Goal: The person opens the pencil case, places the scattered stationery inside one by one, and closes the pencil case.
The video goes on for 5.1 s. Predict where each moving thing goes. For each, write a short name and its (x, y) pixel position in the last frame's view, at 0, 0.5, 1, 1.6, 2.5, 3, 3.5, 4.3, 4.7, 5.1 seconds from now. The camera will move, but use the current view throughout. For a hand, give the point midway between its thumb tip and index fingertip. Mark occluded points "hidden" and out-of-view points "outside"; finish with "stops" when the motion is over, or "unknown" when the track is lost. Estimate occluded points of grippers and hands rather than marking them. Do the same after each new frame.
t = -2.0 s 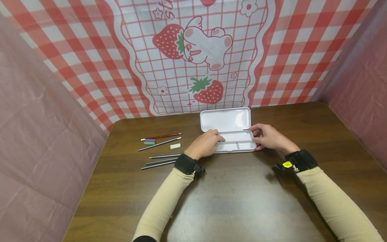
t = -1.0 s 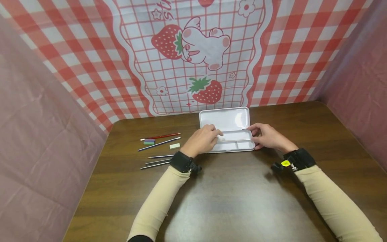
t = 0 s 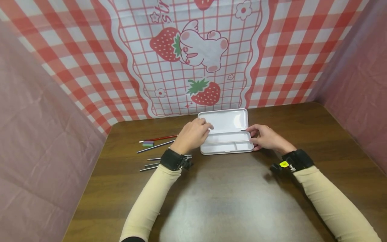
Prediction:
left hand: (214, 129) (206, 131) (192, 130) (173, 126) (169, 131) (169, 133) (170, 137) stops

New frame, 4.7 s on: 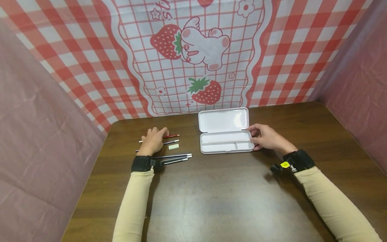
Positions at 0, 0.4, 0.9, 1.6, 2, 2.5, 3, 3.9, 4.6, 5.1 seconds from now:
red pencil: (166, 137) (166, 137) (166, 133) (165, 127) (166, 127) (166, 119) (170, 119) (184, 124) (196, 126) (204, 128)
left hand: (168, 138) (168, 137) (169, 132) (169, 126) (171, 126) (170, 118) (174, 118) (188, 123) (200, 125) (208, 127)

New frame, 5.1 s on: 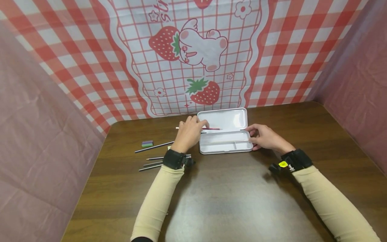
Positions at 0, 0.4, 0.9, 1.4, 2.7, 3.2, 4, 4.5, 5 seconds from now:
red pencil: (203, 128) (209, 131) (217, 132) (223, 133) (228, 140) stops
left hand: (207, 128) (214, 130) (223, 131) (227, 132) (231, 139) (232, 139) (234, 139) (235, 133) (233, 130)

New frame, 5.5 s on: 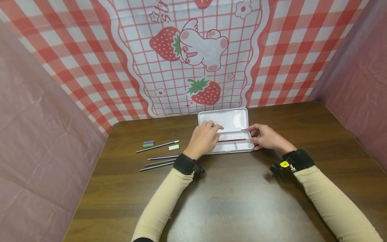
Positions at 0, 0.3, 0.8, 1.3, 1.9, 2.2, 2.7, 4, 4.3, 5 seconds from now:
left hand: (225, 131) (217, 131) (207, 131) (197, 133) (187, 134) (180, 135) (175, 134) (169, 141) (168, 142) (167, 143)

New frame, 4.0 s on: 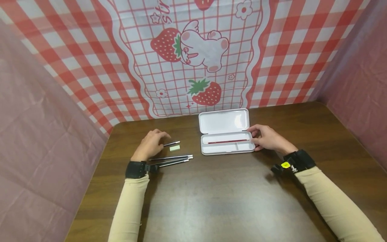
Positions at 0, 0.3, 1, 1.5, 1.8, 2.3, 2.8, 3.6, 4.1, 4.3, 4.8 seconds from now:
left hand: (170, 142) (169, 142) (168, 144) (165, 143) (162, 144) (158, 144) (155, 143) (157, 143) (159, 140) (159, 140) (162, 140)

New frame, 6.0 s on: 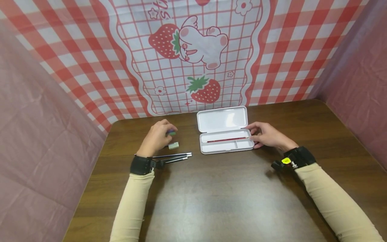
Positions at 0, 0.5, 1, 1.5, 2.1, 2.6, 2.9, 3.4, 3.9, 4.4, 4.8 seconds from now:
purple, blue and green striped eraser: (171, 133) (182, 135) (194, 135) (203, 136) (215, 136) (223, 136) (227, 140) (231, 145) stops
left hand: (178, 133) (188, 135) (198, 135) (208, 136) (220, 136) (228, 136) (232, 140) (236, 144) stops

